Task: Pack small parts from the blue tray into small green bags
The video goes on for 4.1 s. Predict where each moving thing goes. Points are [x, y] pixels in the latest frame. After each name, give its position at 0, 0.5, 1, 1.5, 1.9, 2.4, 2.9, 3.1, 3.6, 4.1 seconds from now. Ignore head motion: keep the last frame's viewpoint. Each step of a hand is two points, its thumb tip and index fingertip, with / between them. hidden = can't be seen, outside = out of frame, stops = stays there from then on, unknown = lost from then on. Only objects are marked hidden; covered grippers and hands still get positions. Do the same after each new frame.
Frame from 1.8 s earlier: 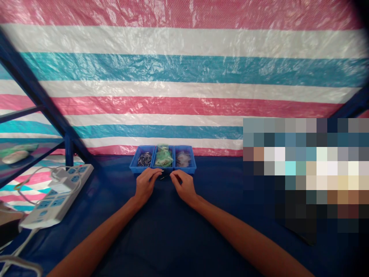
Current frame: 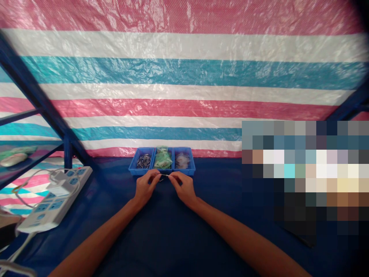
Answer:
right hand: [171, 177]/[169, 179] [171, 177]/[169, 179] [170, 179]/[167, 176] [169, 180]/[166, 171] [173, 175]/[169, 176] stops

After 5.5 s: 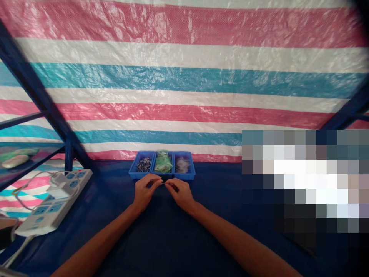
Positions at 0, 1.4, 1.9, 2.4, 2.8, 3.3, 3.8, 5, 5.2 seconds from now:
left hand: [161, 181]/[161, 181] [141, 165]/[140, 167] [145, 167]/[144, 167] [164, 188]/[163, 184] [163, 184]/[162, 185] [162, 183]/[164, 183] [160, 181]/[162, 180] [160, 179]/[161, 183] [160, 180]/[160, 185]
right hand: [167, 185]/[165, 186] [171, 182]/[167, 185] [171, 182]/[167, 184] [173, 180]/[169, 183] [173, 180]/[169, 182] [171, 181]/[168, 181] stops

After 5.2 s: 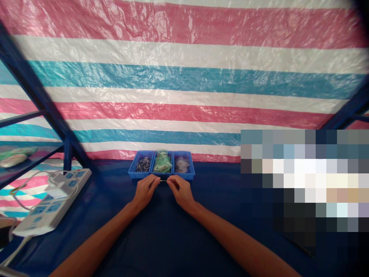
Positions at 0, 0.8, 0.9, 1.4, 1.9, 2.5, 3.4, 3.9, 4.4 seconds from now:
left hand: [159, 180]/[160, 185] [161, 184]/[164, 180] [161, 184]/[165, 179] [158, 179]/[163, 172] [160, 181]/[162, 180] [159, 179]/[161, 175] [159, 180]/[160, 184] [159, 182]/[160, 182] [141, 167]/[141, 167]

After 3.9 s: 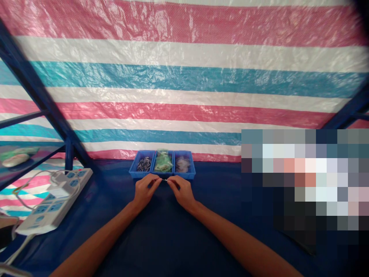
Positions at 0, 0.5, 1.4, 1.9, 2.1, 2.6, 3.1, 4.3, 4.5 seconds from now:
left hand: [160, 181]/[161, 182] [142, 166]/[142, 166] [151, 168]/[152, 164] [167, 170]/[168, 154] [164, 172]/[169, 155] [162, 173]/[169, 159] [166, 174]/[170, 160] [167, 162]/[171, 153] [166, 158]/[169, 147]
right hand: [170, 182]/[166, 183] [171, 181]/[166, 181] [172, 181]/[166, 181] [175, 178]/[170, 178] [180, 171]/[177, 168] [182, 175]/[177, 175] [183, 176]/[178, 176] [180, 178]/[175, 173] [180, 178]/[176, 173]

